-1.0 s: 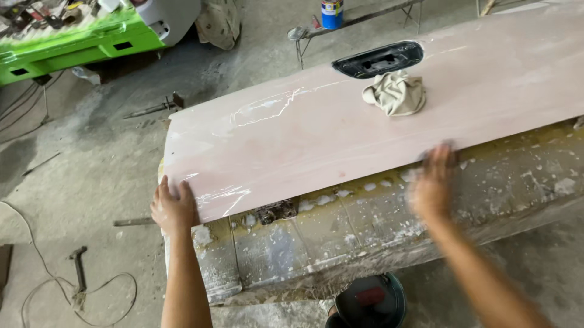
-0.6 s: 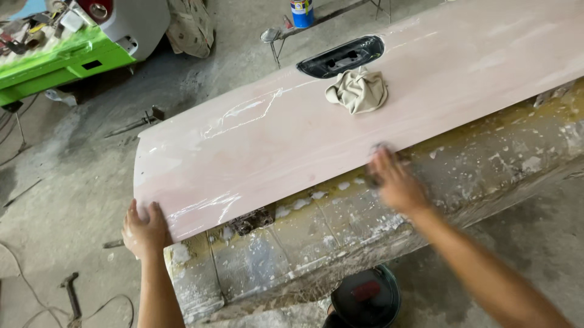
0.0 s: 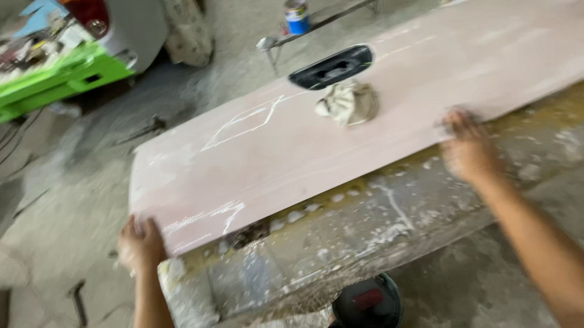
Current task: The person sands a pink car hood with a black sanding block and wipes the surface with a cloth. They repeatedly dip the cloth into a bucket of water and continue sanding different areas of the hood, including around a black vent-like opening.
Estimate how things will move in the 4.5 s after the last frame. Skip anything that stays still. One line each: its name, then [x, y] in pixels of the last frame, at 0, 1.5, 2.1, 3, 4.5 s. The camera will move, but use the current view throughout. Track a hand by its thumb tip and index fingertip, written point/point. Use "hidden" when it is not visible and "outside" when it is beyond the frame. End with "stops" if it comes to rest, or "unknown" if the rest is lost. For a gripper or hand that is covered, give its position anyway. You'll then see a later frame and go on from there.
black sanding block: [459, 126] [108, 209] [161, 204] [147, 242] [136, 224]
left hand: [151, 215]/[135, 213] [115, 219]/[108, 201] [164, 213]/[165, 190] [139, 239]/[150, 217] [132, 246]/[139, 223]
right hand: [440, 141]/[442, 119] [155, 234]/[146, 213] [189, 194]/[196, 166] [189, 206]/[196, 179] [190, 204]/[196, 178]

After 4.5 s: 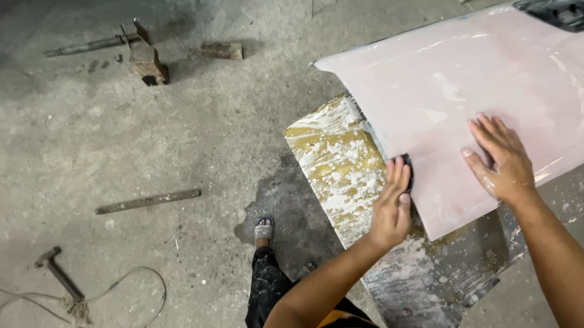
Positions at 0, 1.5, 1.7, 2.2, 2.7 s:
black sanding block: [402, 172] [362, 109] [404, 165] [367, 100] [332, 83]
left hand: [405, 198]/[408, 171] [364, 146]/[379, 124] [380, 152]/[396, 122] [385, 117]/[374, 90] [352, 88]/[336, 74]
right hand: [466, 152]/[474, 120] [463, 153]/[473, 122] [464, 152]/[473, 122] [461, 163]/[473, 132] [461, 164]/[475, 135]

